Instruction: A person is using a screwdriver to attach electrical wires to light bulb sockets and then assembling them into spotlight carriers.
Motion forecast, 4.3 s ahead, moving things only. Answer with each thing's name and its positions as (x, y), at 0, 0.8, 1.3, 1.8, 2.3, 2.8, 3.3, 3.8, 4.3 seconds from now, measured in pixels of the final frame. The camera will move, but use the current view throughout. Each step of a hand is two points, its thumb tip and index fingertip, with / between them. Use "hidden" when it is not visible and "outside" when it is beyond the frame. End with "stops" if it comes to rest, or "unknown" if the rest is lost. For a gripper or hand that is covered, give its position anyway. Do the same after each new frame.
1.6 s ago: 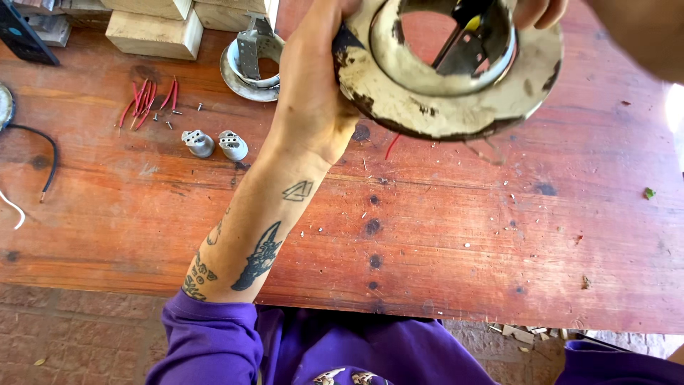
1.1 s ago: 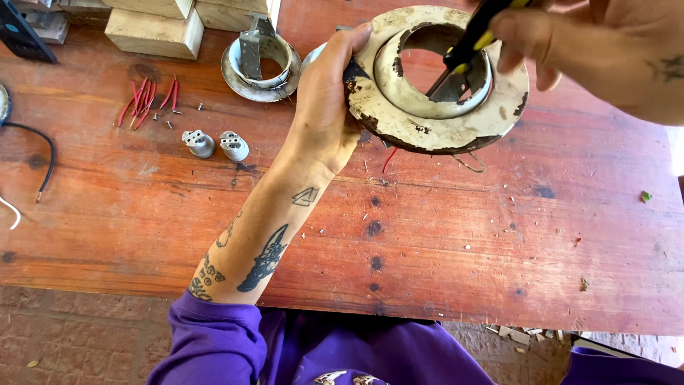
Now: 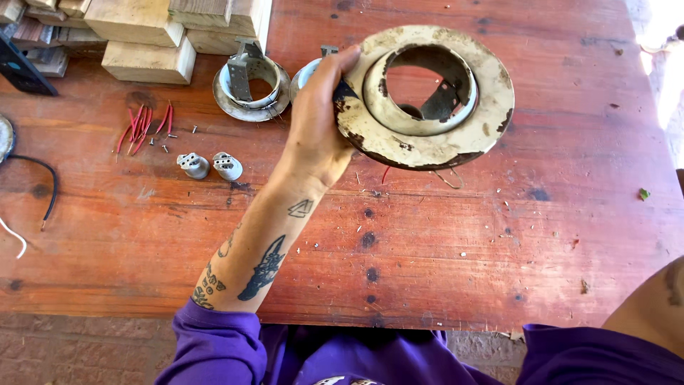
chipped cream spotlight carrier with socket and red wires: (423, 96) outside (525, 15) (491, 51) (343, 147) (345, 161) stops
black and yellow screwdriver: (511, 70) (596, 75) (537, 102) (501, 119) (476, 130) (395, 178) (353, 146) (362, 150) (358, 158)
left hand: (354, 50)/(376, 53) outside outside outside (321, 155)/(302, 107) (327, 169)/(313, 138) stops
right hand: (617, 121)/(614, 55) outside unknown

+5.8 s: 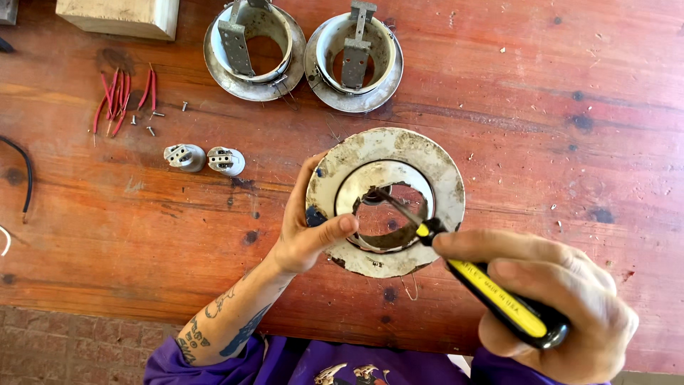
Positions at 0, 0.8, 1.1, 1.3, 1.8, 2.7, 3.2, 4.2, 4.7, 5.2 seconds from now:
chipped cream spotlight carrier with socket and red wires: (385, 202) (381, 209) (381, 212) (381, 212) (384, 208) (376, 201) (378, 204) (397, 221) (405, 245) (407, 228)
black and yellow screwdriver: (457, 260) (419, 234) (421, 239) (418, 240) (411, 236) (403, 250) (393, 254) (550, 241) hidden hidden
left hand: (352, 228)/(339, 162) (345, 228)/(336, 161) (344, 229)/(335, 164) (344, 228)/(337, 161) (354, 227)/(344, 160) (357, 227)/(334, 164) (373, 236)/(346, 170) (348, 220)/(344, 157) (356, 228)/(364, 180) (387, 255)/(362, 180)
right hand: (485, 329)/(484, 264) (433, 261)/(434, 216) (443, 286)/(441, 234) (436, 289)/(434, 235) (395, 261)/(390, 262) (382, 277)/(431, 253) (413, 256)/(414, 240) (548, 254)/(561, 233) (470, 272)/(452, 211) (452, 246)/(457, 207)

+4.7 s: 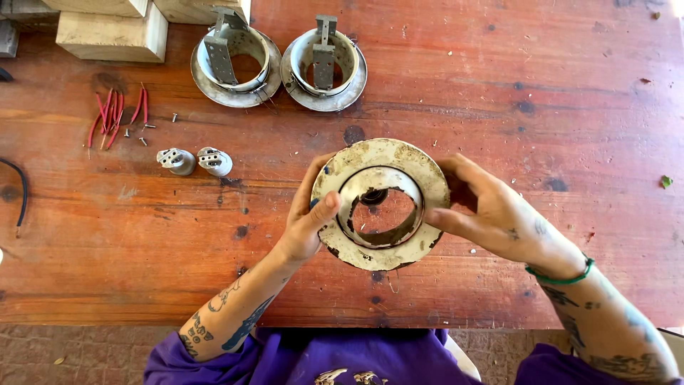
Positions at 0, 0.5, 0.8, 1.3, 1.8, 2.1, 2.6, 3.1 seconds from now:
chipped cream spotlight carrier with socket and red wires: (379, 204) (378, 186) (380, 184) (385, 178) (399, 161) (412, 145) (391, 149) (413, 133)
left hand: (335, 193)/(340, 157) (362, 207)/(337, 151) (365, 202)/(336, 148) (367, 202)/(332, 151) (371, 205)/(326, 144) (369, 196)/(384, 168) (358, 183)/(366, 171) (354, 173)/(365, 155)
right hand: (433, 212)/(416, 173) (418, 198)/(419, 165) (402, 198)/(416, 147) (409, 200)/(433, 160) (408, 206)/(437, 186) (436, 185)/(420, 193) (436, 211)/(451, 188) (432, 172)/(421, 182)

